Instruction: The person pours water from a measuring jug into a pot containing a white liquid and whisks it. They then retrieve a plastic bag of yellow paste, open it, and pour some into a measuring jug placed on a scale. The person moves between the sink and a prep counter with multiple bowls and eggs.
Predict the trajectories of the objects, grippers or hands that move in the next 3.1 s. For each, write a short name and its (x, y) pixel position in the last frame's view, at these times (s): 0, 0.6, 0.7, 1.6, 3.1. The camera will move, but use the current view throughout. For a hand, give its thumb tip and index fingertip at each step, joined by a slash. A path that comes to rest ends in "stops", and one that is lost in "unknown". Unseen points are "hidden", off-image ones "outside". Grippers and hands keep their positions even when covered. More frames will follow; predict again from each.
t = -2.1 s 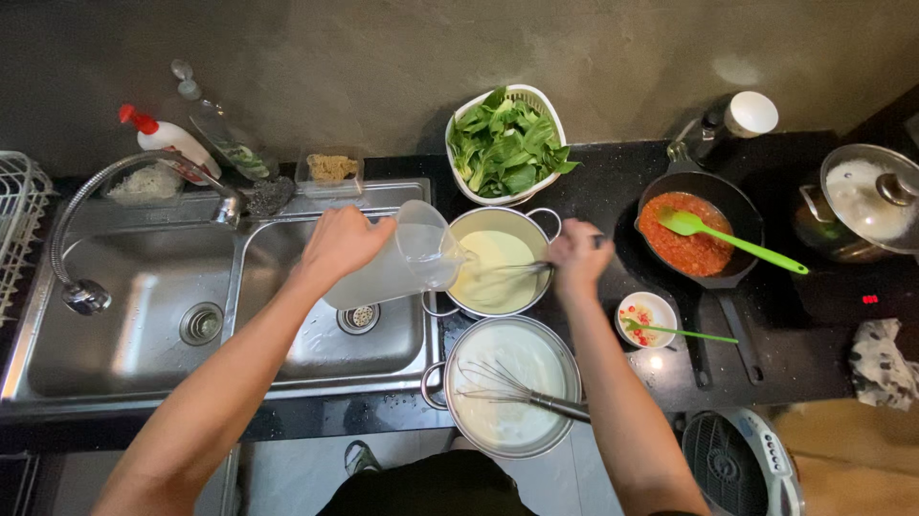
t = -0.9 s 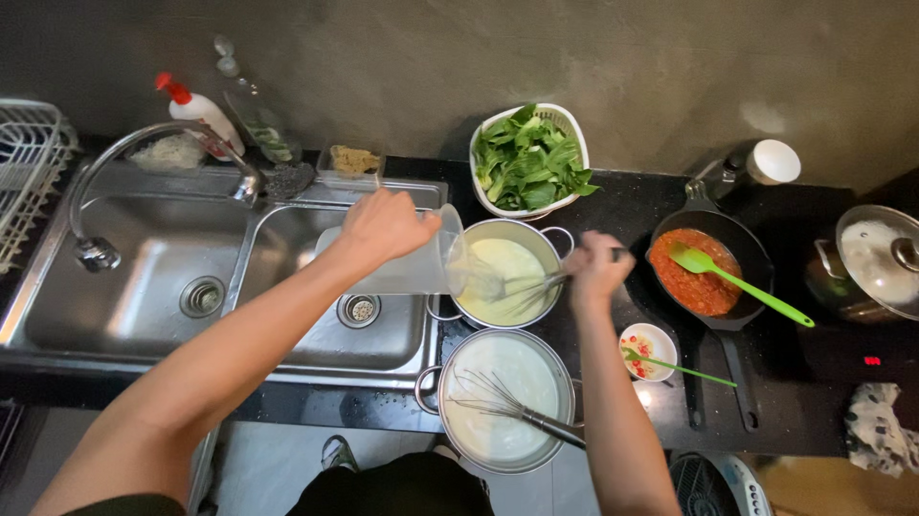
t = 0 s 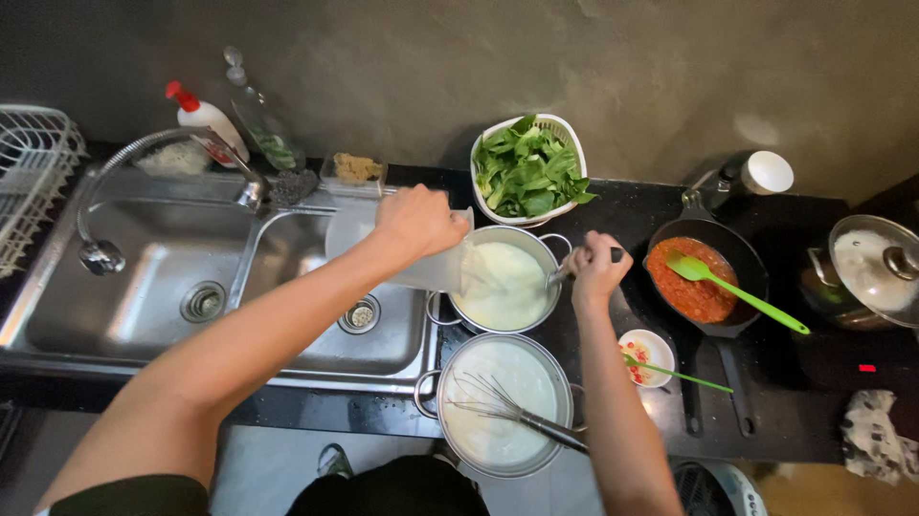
clear plastic measuring jug: (399, 251) (397, 226) (396, 218) (420, 250) (336, 299)
black-handled whisk: (557, 274) (558, 273) (531, 269) (527, 271) (540, 287)
left hand: (455, 220)/(433, 220) (471, 228)/(450, 234) (471, 236)/(450, 243) (414, 223)/(380, 241) (284, 326)/(301, 346)
right hand: (578, 237)/(576, 262) (579, 235)/(578, 260) (571, 239)/(569, 261) (562, 238)/(563, 260) (563, 236)/(562, 248)

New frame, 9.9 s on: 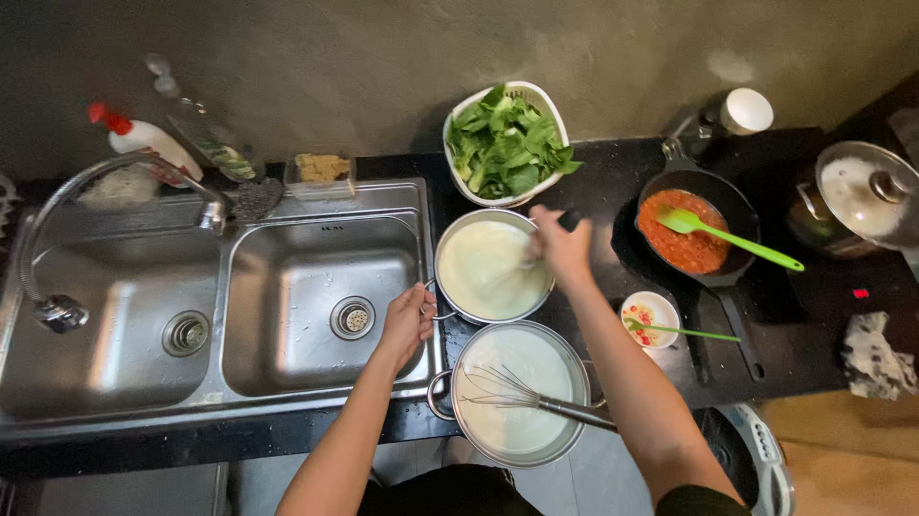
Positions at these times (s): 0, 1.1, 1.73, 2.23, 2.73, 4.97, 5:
black-handled whisk: (528, 258) (517, 249) (525, 251) (524, 239) (549, 234) hidden hidden
right hand: (541, 204)/(543, 229) (535, 199)/(543, 223) (539, 202)/(543, 224) (546, 197)/(546, 219) (542, 195)/(542, 223) (198, 276)/(201, 261) (164, 280)/(165, 264)

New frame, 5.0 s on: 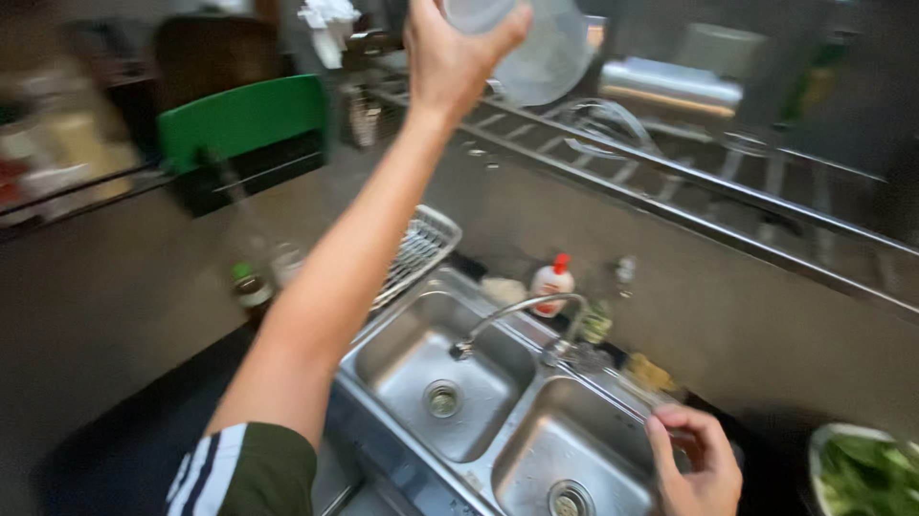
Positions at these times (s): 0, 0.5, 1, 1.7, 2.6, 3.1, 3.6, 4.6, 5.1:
clear plastic measuring jug: (528, 43) (420, 105) (378, 247) (389, 298) (25, 361) outside outside outside outside
tall stainless steel cup: (671, 87) (671, 87) (667, 88) (826, 110) hidden hidden hidden hidden hidden
left hand: (525, 10)/outside (368, 146)/(355, 112) (328, 275)/(348, 255) (327, 337)/(367, 299) outside/(45, 389) outside outside outside outside
right hand: (652, 424)/(663, 415) (706, 123)/(720, 107) (664, 159)/(714, 85) (785, 119)/(886, 113) unknown

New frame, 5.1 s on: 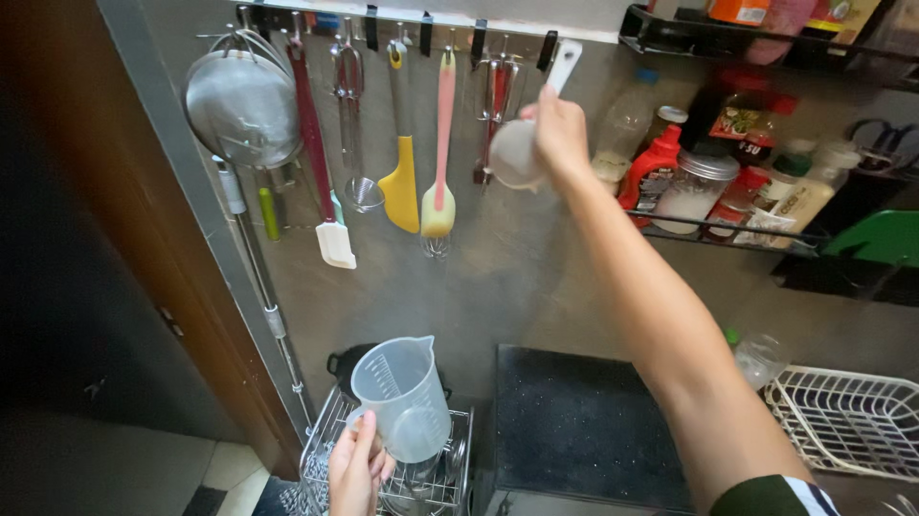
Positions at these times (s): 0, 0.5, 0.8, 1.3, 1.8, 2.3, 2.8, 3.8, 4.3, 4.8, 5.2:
clear plastic measuring jug: (402, 397) (412, 402) (410, 398) (418, 410) (578, 467) outside outside hidden hidden hidden hidden
small white strainer: (520, 149) (561, 139) (562, 162) (562, 162) hidden hidden hidden hidden hidden hidden hidden
metal mixer beater: (497, 93) (497, 93) (499, 100) (520, 89) (612, 474) outside outside hidden hidden hidden hidden
left hand: (365, 418)/(376, 429) (374, 420)/(386, 430) (373, 421)/(388, 425) (382, 431)/(392, 438) (534, 457)/(528, 479) outside outside unknown
right hand: (547, 89)/(522, 117) (542, 132)/(579, 112) (487, 149)/(506, 143) (507, 126)/(509, 133) (633, 490)/(633, 470) outside unknown

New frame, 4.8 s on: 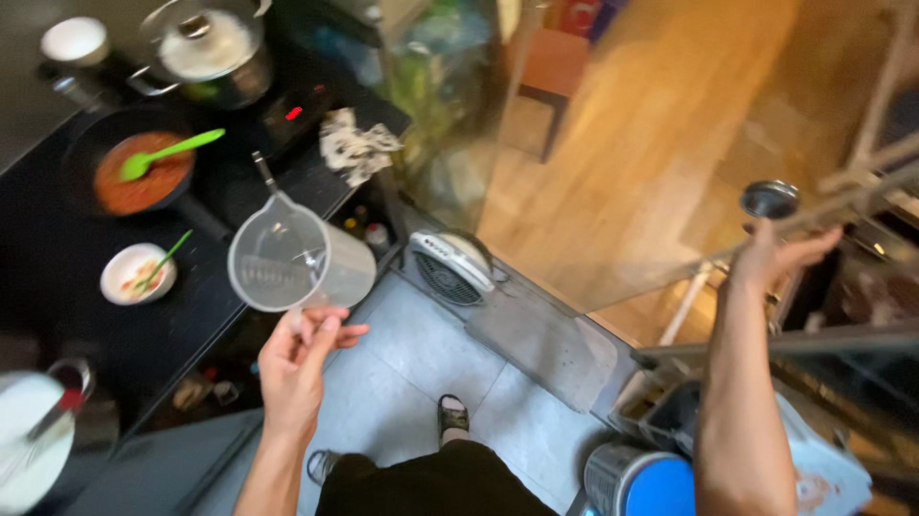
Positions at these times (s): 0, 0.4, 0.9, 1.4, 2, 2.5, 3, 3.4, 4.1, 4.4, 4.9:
clear plastic measuring jug: (299, 261) (66, 383) outside outside (29, 433) (550, 284) (755, 165) (831, 25) outside outside outside
steel whisk with red tip: (36, 434) (36, 434) (36, 434) (61, 424) (253, 422) (634, 402) (769, 293) (843, 170) outside outside outside
steel pot of white liquid: (36, 441) (36, 441) (36, 441) (37, 437) (227, 422) (620, 382) (758, 282) (829, 157) outside outside outside
metal mixer beater: (294, 229) (53, 360) outside outside (25, 418) (554, 282) (758, 164) (834, 27) outside outside outside
glass door with round knob: (768, 201) hidden hidden hidden (611, 108) (611, 108) hidden hidden hidden hidden hidden
left hand: (328, 319)/(311, 342) (146, 435)/(139, 469) outside outside (83, 480)/(102, 472) (541, 332)/(544, 332) (728, 196)/(723, 203) (805, 61)/(797, 75) outside outside outside
right hand: (758, 223)/(840, 228) (530, 226)/(545, 220) (119, 349)/(125, 347) (107, 351)/(112, 362) (323, 363)/(312, 372) (715, 410)/(693, 407) (841, 346)/(814, 347) (913, 212)/(888, 209) outside outside outside

